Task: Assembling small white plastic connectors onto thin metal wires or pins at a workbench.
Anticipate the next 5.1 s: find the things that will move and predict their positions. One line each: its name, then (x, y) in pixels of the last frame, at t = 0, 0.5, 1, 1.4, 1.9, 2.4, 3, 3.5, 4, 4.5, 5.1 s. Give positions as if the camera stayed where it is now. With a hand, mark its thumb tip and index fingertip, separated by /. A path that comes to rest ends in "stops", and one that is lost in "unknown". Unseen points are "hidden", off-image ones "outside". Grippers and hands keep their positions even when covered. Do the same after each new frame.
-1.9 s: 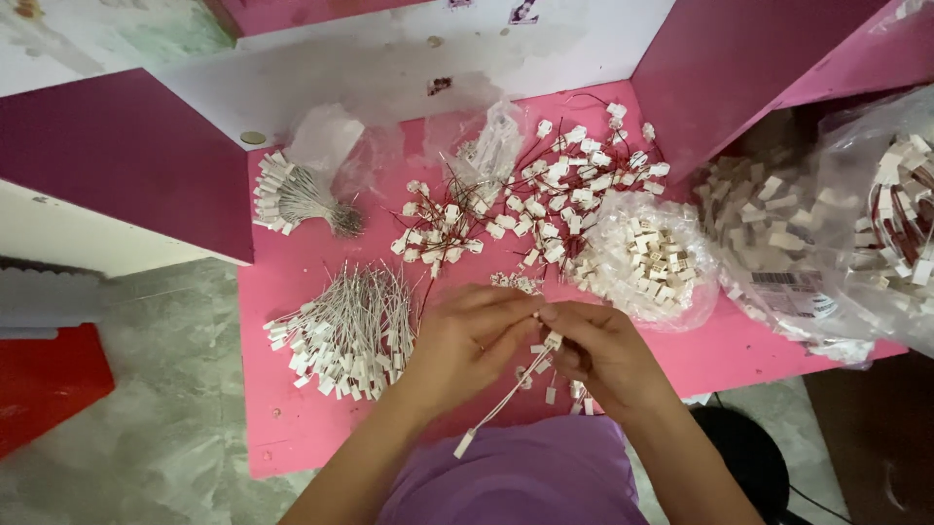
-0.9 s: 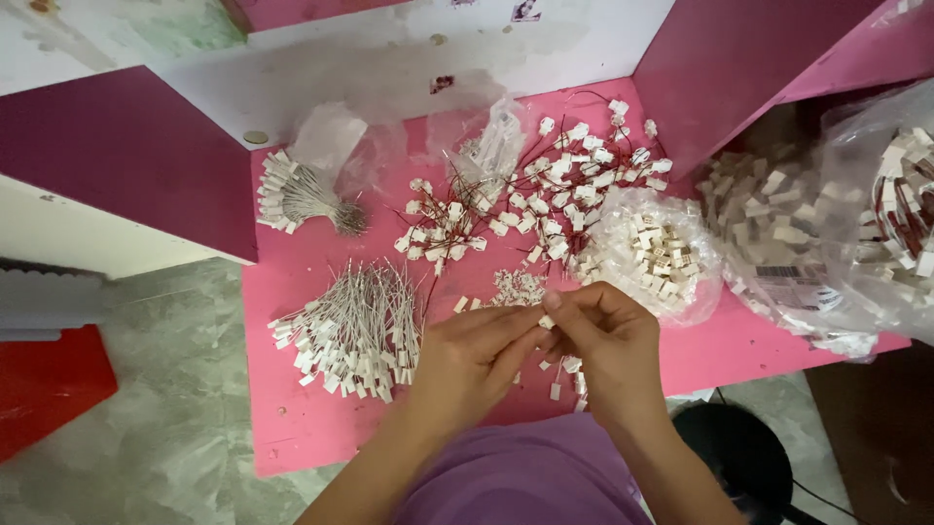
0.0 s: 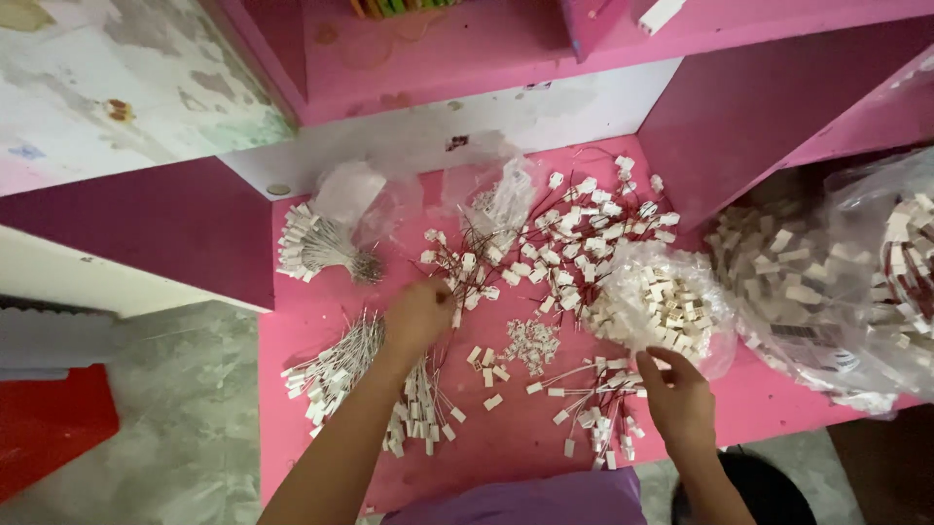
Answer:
red wire with white plug: (457, 312) (513, 357) (516, 368) (493, 399) (505, 444) (472, 455) (474, 441) hidden hidden hidden hidden
small white connector housing: hidden hidden hidden hidden hidden hidden hidden hidden hidden (484, 370) (510, 362)
left hand: (454, 297)/(451, 292) (492, 335)/(501, 332) (503, 346)/(513, 340) (484, 331)/(496, 330) (524, 382)/(530, 381) (512, 381)/(522, 379) (514, 379)/(524, 384) (483, 372)/(495, 366) (447, 382)/(452, 385) (458, 395)/(460, 404) (482, 391)/(483, 400)
right hand: (639, 357)/(651, 351) (524, 353)/(512, 348) (526, 355)/(513, 366) (502, 403)/(499, 398) (550, 352)/(539, 351) (546, 360)/(533, 358) (538, 360)/(530, 369) (530, 350)/(522, 357) (487, 383)/(490, 363) (489, 366)/(486, 347) (525, 350)/(504, 347)

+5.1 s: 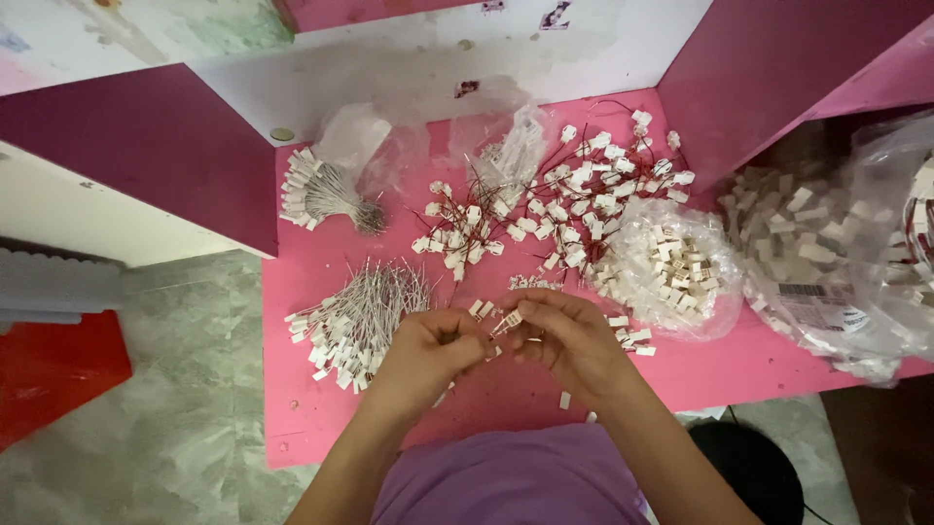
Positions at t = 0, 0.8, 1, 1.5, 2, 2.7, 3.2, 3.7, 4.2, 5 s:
red wire with white plug: hidden hidden hidden hidden (567, 351) (521, 377) hidden hidden hidden (519, 375)
small white connector housing: (512, 318) (506, 321) (504, 325) (506, 311) (523, 321) (542, 331) (555, 303) (554, 300) (551, 312) (534, 336)
left hand: (483, 346)/(484, 354) (487, 337)/(489, 348) (490, 337)/(490, 348) (501, 320)/(503, 335) (493, 308)/(496, 304) (525, 316)/(525, 302) (545, 313)/(549, 293) (549, 315)/(550, 299) (545, 323)/(547, 307) (433, 369)/(411, 367)
right hand: (528, 306)/(507, 303) (519, 313)/(501, 302) (514, 319)/(497, 309) (521, 305)/(504, 296) (618, 294)/(603, 296) (543, 312)/(534, 325) (568, 285)/(556, 286) (563, 284)/(562, 299) (559, 295)/(557, 309) (534, 313)/(531, 334)

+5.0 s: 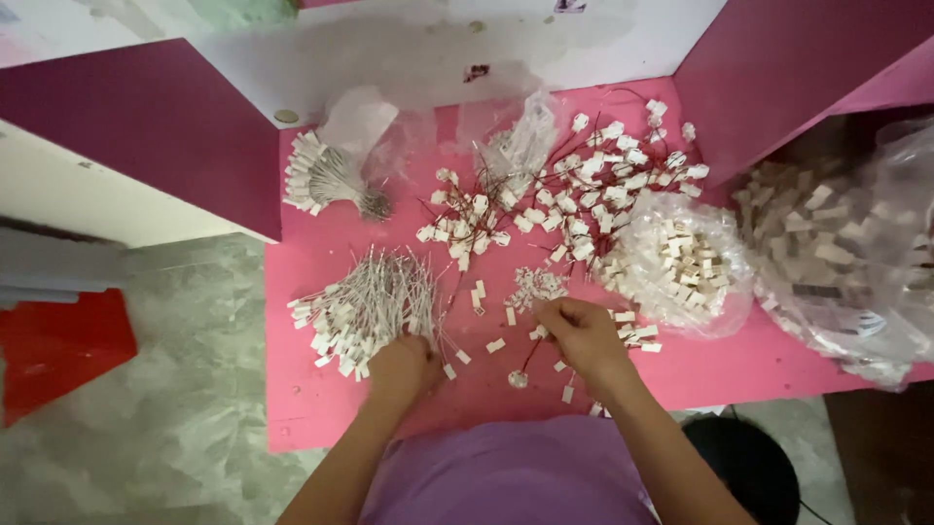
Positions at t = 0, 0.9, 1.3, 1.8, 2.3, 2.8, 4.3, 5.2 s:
red wire with white plug: (522, 370) (515, 417) (528, 418) (558, 415) (554, 394) hidden hidden hidden
small white connector housing: (539, 331) (506, 376) (518, 366) (550, 359) (553, 337) (538, 322) (529, 331) (562, 343)
white two-wire lead with plug: hidden (462, 346) (460, 311) (480, 371) (494, 401) (473, 386) (470, 396) (567, 370)
left hand: (436, 362)/(414, 360) (445, 326)/(461, 317) (471, 324)/(482, 330) (475, 313)/(490, 315) (519, 359)/(527, 373) (513, 349)/(515, 366) (520, 343)/(530, 356) (514, 296)/(512, 293)
right hand: (539, 309)/(536, 330) (484, 360)/(477, 366) (500, 346)/(495, 363) (519, 336)/(503, 337) (538, 307)/(526, 309) (541, 293)/(526, 305) (530, 309)/(519, 315) (606, 320)/(606, 350)

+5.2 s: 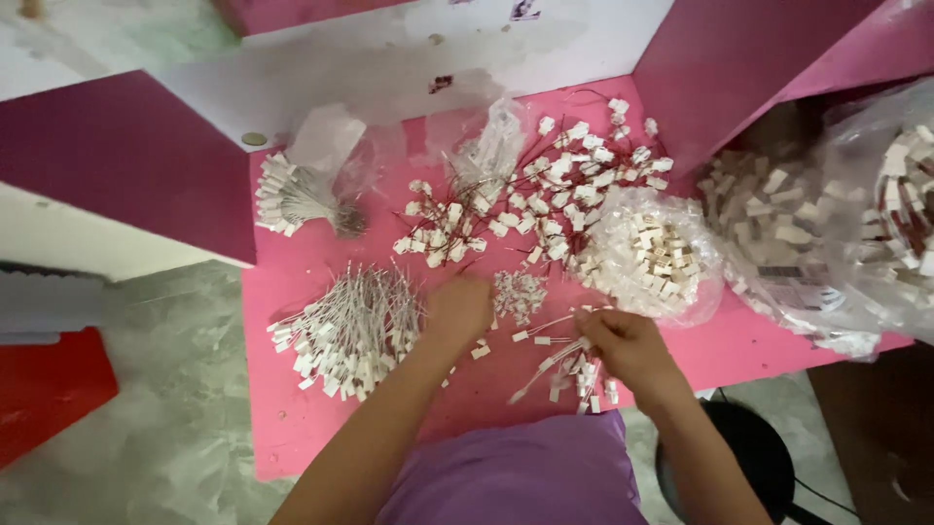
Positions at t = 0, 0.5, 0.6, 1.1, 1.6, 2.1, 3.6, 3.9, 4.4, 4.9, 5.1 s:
small white connector housing: (537, 341) (551, 345) (548, 344) (543, 329) (536, 311) (535, 304) hidden hidden hidden hidden hidden
white two-wire lead with plug: (546, 367) (509, 369) (509, 369) (507, 342) hidden hidden hidden hidden hidden hidden hidden
red wire with white plug: (437, 298) (437, 298) (437, 298) (437, 298) (437, 298) (437, 298) (437, 298) (437, 298) (435, 296) (472, 307) (468, 316)
small white connector housing: hidden hidden hidden hidden hidden hidden hidden hidden (487, 322) (497, 329) (501, 339)
left hand: (490, 299)/(489, 296) (491, 299)/(475, 300) (478, 309)/(478, 299) (515, 303)/(517, 298) (518, 310)/(523, 302) (526, 313)/(527, 295) (470, 354)/(467, 350) (466, 346)/(460, 339) (443, 308)/(436, 293) (459, 299)/(466, 293) (470, 300)/(485, 300)
right hand: (579, 315)/(582, 344) (548, 323)/(539, 343) (544, 323)/(537, 343) (531, 308)/(521, 317) (540, 297)/(532, 300) (551, 291)/(548, 296) (519, 326)/(521, 319) (488, 329)/(495, 322) (485, 326)/(488, 318) (493, 306)/(476, 309) (492, 312)/(485, 332)

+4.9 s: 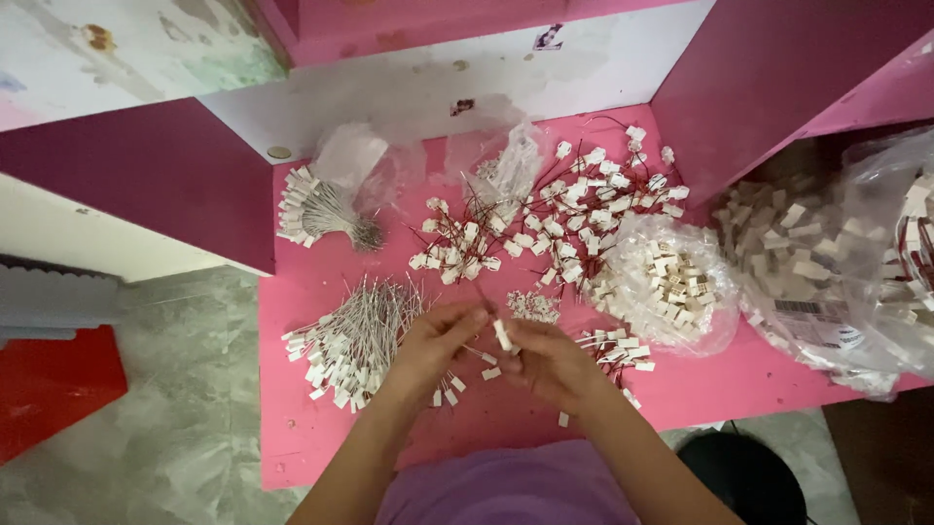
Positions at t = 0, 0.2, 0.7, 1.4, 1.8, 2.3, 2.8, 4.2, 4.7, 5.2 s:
red wire with white plug: (499, 330) (498, 338) (484, 421) (468, 423) (455, 423) (454, 438) (460, 434) (452, 438) (450, 435) (478, 412)
small white connector housing: (515, 350) (519, 360) hidden hidden (550, 337) (545, 343) (543, 367) (537, 356) (535, 356) (525, 362)
left hand: (479, 317)/(485, 311) (492, 319)/(505, 320) (505, 335)/(523, 344) (526, 369)/(535, 380) (496, 353)/(508, 361) (504, 372)/(512, 379) (514, 365)/(522, 374) (500, 361)/(503, 382) (511, 367)/(514, 385) (517, 371)/(521, 374)
right hand: (513, 326)/(495, 328) (512, 333)/(504, 352) (541, 348)/(524, 355) (541, 324)/(530, 331) (556, 350)/(528, 317) (560, 349)/(551, 335) (549, 344)/(520, 343) (550, 364)/(538, 350) (544, 358)/(528, 340) (542, 353)/(525, 349)

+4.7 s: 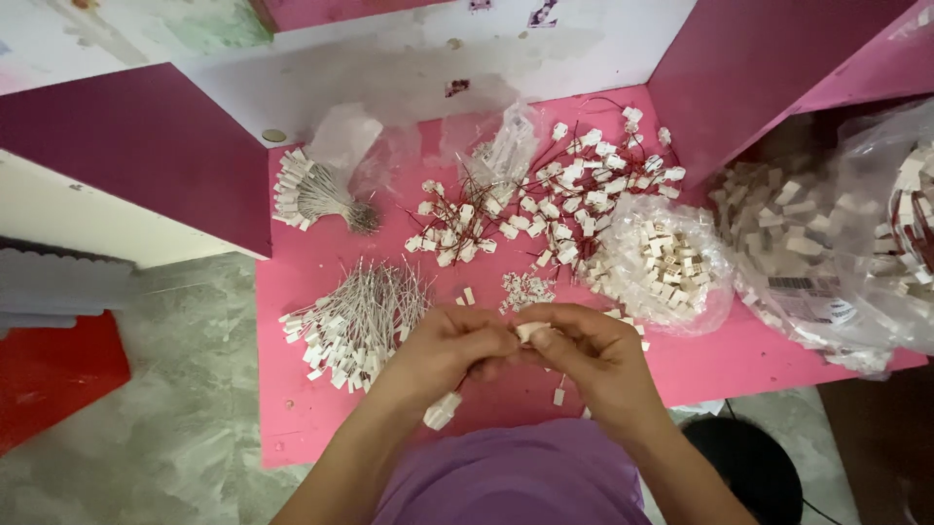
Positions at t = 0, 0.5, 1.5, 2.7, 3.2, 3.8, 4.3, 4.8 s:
red wire with white plug: (445, 405) (472, 387) (507, 363) hidden (500, 334) (480, 402) (473, 401) (481, 429)
small white connector housing: (531, 331) (521, 337) (550, 343) (552, 321) (564, 331) (518, 361) (526, 355) (515, 392)
white two-wire lead with plug: hidden hidden hidden hidden (456, 328) (485, 331) (476, 295) (468, 319)
left hand: (507, 343)/(511, 360) (513, 346)/(517, 349) (512, 319)/(504, 309) (548, 332)/(541, 315) (433, 303)/(431, 294) (477, 346)/(480, 326) (456, 316)/(462, 298) (445, 267)/(459, 262)
right hand: (540, 333)/(525, 315) (538, 328)/(522, 325) (559, 324)/(552, 337) (565, 302)/(559, 316) (578, 313)/(566, 316) (503, 335)/(508, 339) (502, 334)/(493, 335) (485, 366)/(478, 363)

